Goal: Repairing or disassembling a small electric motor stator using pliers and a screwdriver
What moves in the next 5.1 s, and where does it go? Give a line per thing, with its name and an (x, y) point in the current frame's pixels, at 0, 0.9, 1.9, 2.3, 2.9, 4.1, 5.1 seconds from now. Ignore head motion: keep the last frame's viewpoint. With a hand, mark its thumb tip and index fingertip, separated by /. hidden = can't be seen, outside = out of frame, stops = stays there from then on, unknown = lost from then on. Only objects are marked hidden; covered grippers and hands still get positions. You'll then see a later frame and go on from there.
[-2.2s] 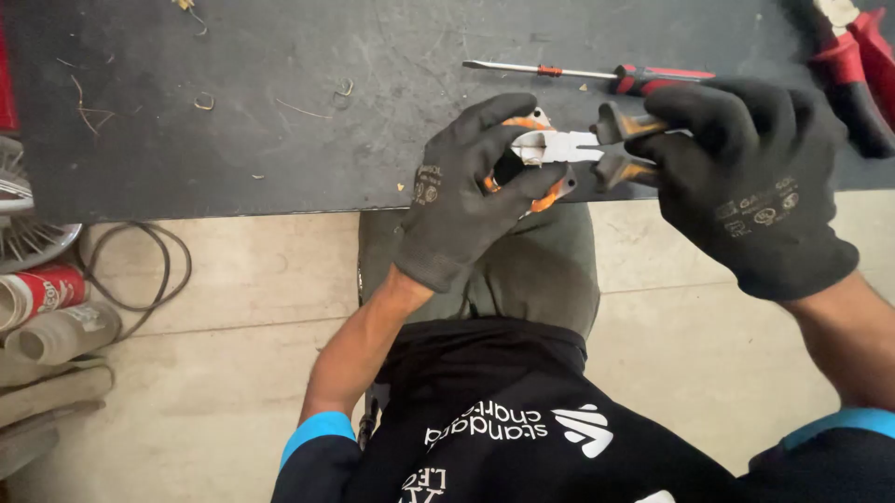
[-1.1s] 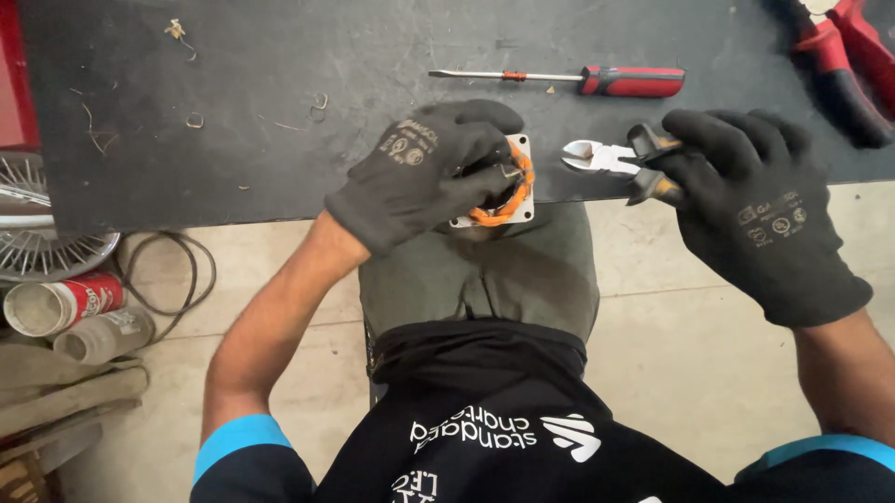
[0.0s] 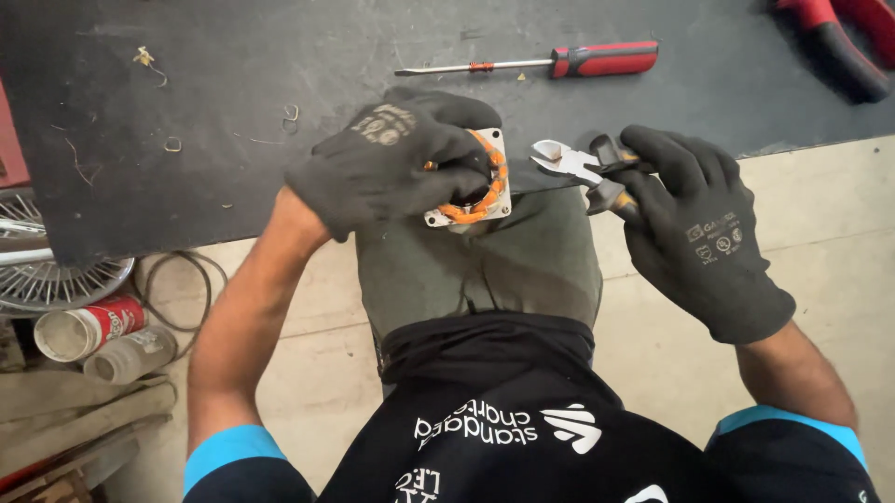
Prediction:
motor stator with orange windings: (468, 177) (441, 168) (404, 171) (401, 171) (397, 172) (465, 163) (473, 164)
yellow and grey handled cutting pliers: (604, 173) (499, 124) (431, 128) (427, 131) (424, 133) (593, 180) (595, 187)
left hand: (469, 184)/(478, 169) (427, 180)/(426, 184) (376, 190)/(370, 209) (387, 189)/(406, 148) (359, 194)/(393, 193) (473, 147)/(468, 143) (480, 147)/(475, 148)
right hand: (632, 207)/(619, 165) (452, 229)/(476, 145) (405, 225)/(417, 156) (403, 224)/(416, 156) (401, 229)/(407, 156) (616, 213)/(601, 170) (633, 200)/(621, 175)

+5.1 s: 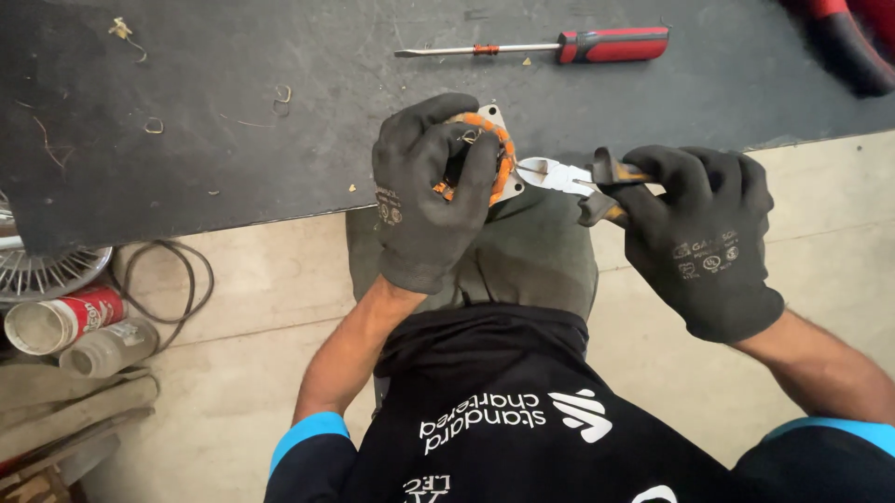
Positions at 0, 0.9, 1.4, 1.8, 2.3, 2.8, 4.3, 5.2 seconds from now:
yellow and grey handled cutting pliers: (598, 186) (596, 179) (603, 180) (604, 179) (611, 166) (627, 32) outside outside
left hand: (489, 142)/(483, 143) (481, 143)/(478, 144) (480, 145)/(486, 145) (483, 145)/(486, 143) (491, 155)/(494, 151) (453, 128)/(467, 122) (456, 134)/(462, 129) (448, 132)/(445, 85)
right hand: (636, 200)/(626, 174) (612, 194)/(608, 156) (625, 193)/(616, 157) (634, 203)/(617, 165) (630, 189)/(636, 160) (626, 75)/(655, 22) (517, 195)/(513, 144) (528, 182)/(525, 156)

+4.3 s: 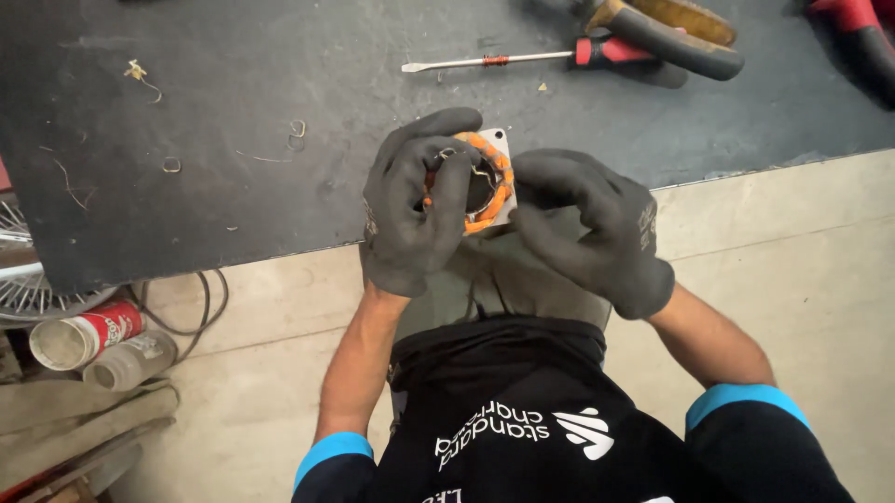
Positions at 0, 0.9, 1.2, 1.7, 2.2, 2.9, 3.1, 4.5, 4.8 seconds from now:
motor stator with orange windings: (473, 182) (472, 182) (470, 186) (467, 196) (463, 193) (470, 191) (464, 192) (470, 205) (470, 204)
yellow and grey handled cutting pliers: (622, 14) (622, 14) (622, 14) (622, 14) (622, 14) (622, 14) (622, 14) (721, 59) (721, 145)
left hand: (461, 163)/(466, 157) (453, 161)/(448, 113) (452, 162)/(449, 118) (451, 166)/(450, 120) (451, 168)/(462, 132) (487, 206)/(483, 193) (483, 194)/(480, 180) (506, 178)/(493, 152) (504, 176)/(500, 146)
right hand: (525, 218)/(519, 169) (535, 205)/(532, 180) (518, 212)/(529, 199) (516, 205)/(541, 181) (516, 199)/(525, 188) (517, 191)/(545, 178) (526, 172)/(547, 170) outside/(705, 33) (718, 201)/(674, 160)

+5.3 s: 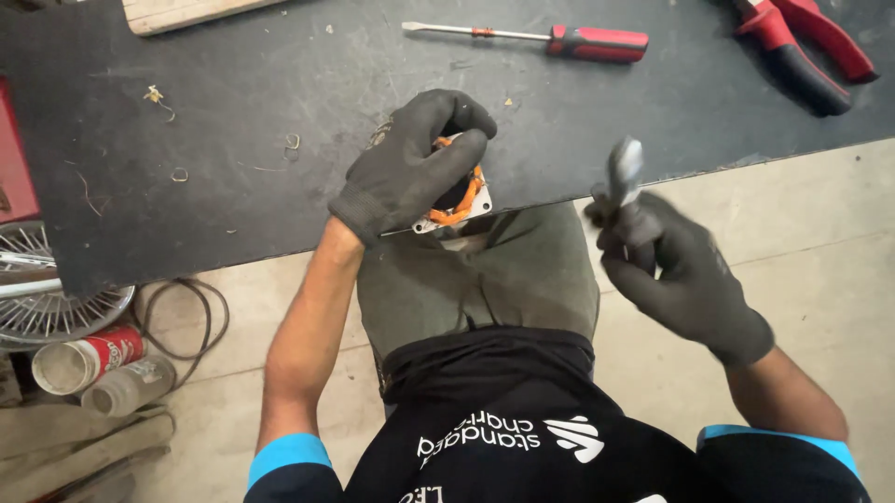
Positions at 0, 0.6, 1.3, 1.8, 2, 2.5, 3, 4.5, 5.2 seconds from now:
yellow and grey handled cutting pliers: (629, 217) (567, 198) (574, 186) (572, 169) (583, 163) (591, 112) (584, 108) (563, 106) (563, 106)
left hand: (472, 144)/(481, 136) (475, 131)/(482, 130) (478, 137)/(487, 129) (475, 136)/(482, 136) (473, 133)/(483, 132) (450, 177)/(451, 143) (380, 110)/(375, 96) (454, 229)/(437, 204) (456, 227)/(436, 199)
right hand: (613, 269)/(624, 254) (600, 239)/(582, 194) (592, 202)/(608, 172) (600, 175)/(599, 132) (614, 170)/(608, 126) (581, 145)/(635, 87) (578, 130)/(623, 78) (507, 176)/(500, 175) (501, 191)/(509, 164)

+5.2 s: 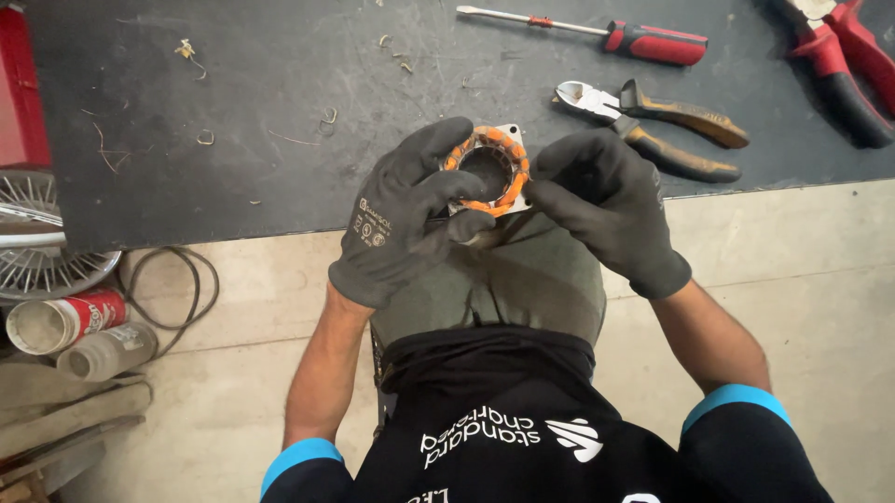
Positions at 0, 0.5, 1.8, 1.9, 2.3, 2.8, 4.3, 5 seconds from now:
motor stator with orange windings: (487, 170) (486, 172) (491, 175) (490, 173) (490, 175) (485, 188) (465, 170) (460, 158)
left hand: (492, 224)/(474, 193) (491, 220)/(478, 197) (489, 222)/(477, 194) (475, 205)/(481, 188) (469, 217)/(460, 193) (443, 193)/(452, 175) (472, 228)/(465, 185) (449, 208)/(432, 194)
right hand: (535, 194)/(548, 168) (536, 172)/(540, 164) (544, 171)/(558, 176) (548, 170)/(554, 172) (547, 191)/(559, 179) (499, 252)/(502, 149) (522, 208)/(495, 158) (495, 197)/(469, 173)

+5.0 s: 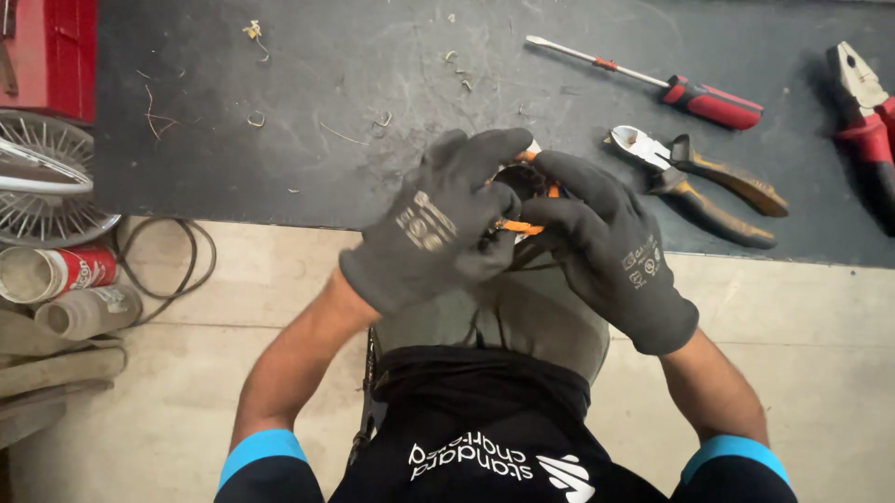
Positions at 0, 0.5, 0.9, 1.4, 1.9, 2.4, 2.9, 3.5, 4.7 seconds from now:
motor stator with orange windings: (520, 190) (513, 193) (512, 188) (510, 196) (512, 194) (515, 193) (513, 193) (500, 186) (518, 187)
red-handled flathead screwdriver: (668, 87) (668, 87) (668, 87) (668, 87) (668, 87) (668, 87) (668, 87) (668, 87) (680, 298)
left hand: (498, 234)/(485, 219) (491, 270)/(505, 252) (486, 231)/(466, 216) (490, 234)/(465, 246) (512, 242)/(495, 245) (498, 229)/(471, 190) (491, 219)/(477, 207) (486, 225)/(459, 194) (530, 235)/(487, 144)
right hand: (543, 233)/(528, 206) (539, 232)/(527, 206) (518, 232)/(514, 203) (499, 244)/(515, 216) (500, 236)/(511, 216) (502, 240)/(513, 210) (505, 249)/(507, 215) (515, 228)/(518, 196) (705, 316)/(696, 287)

